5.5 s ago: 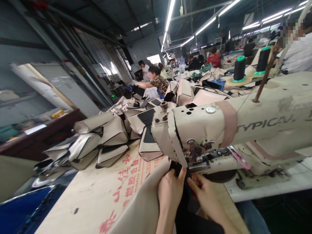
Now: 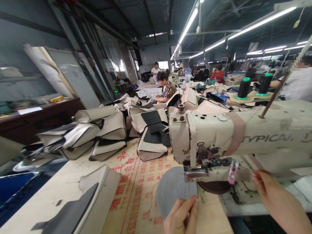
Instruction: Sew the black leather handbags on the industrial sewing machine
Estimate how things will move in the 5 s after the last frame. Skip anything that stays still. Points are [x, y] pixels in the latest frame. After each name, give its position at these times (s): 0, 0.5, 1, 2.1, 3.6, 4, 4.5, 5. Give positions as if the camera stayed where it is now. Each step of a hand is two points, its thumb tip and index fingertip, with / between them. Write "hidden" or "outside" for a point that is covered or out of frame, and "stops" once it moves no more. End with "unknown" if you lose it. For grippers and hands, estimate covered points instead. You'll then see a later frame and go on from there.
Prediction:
pink thread snips: [233, 171] [243, 213] [200, 200] [208, 176] [200, 171] [202, 183] [202, 176] [204, 176]
right hand: [255, 181]/[255, 177] [245, 213]/[237, 210] [202, 207]/[198, 215] [201, 171]/[201, 173] [192, 167]/[194, 172] [192, 180]/[192, 182] [196, 172]/[198, 171] [197, 172]/[199, 171]

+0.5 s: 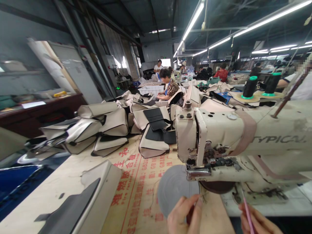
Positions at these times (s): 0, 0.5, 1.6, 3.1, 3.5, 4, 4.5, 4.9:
pink thread snips: [248, 213] [204, 199] [213, 174] [204, 169] [207, 182] [207, 175] [209, 175] [210, 176]
right hand: [249, 213]/[241, 209] [205, 205]/[201, 213] [204, 169]/[204, 171] [195, 165]/[197, 170] [194, 178]/[195, 180] [199, 170]/[201, 169] stops

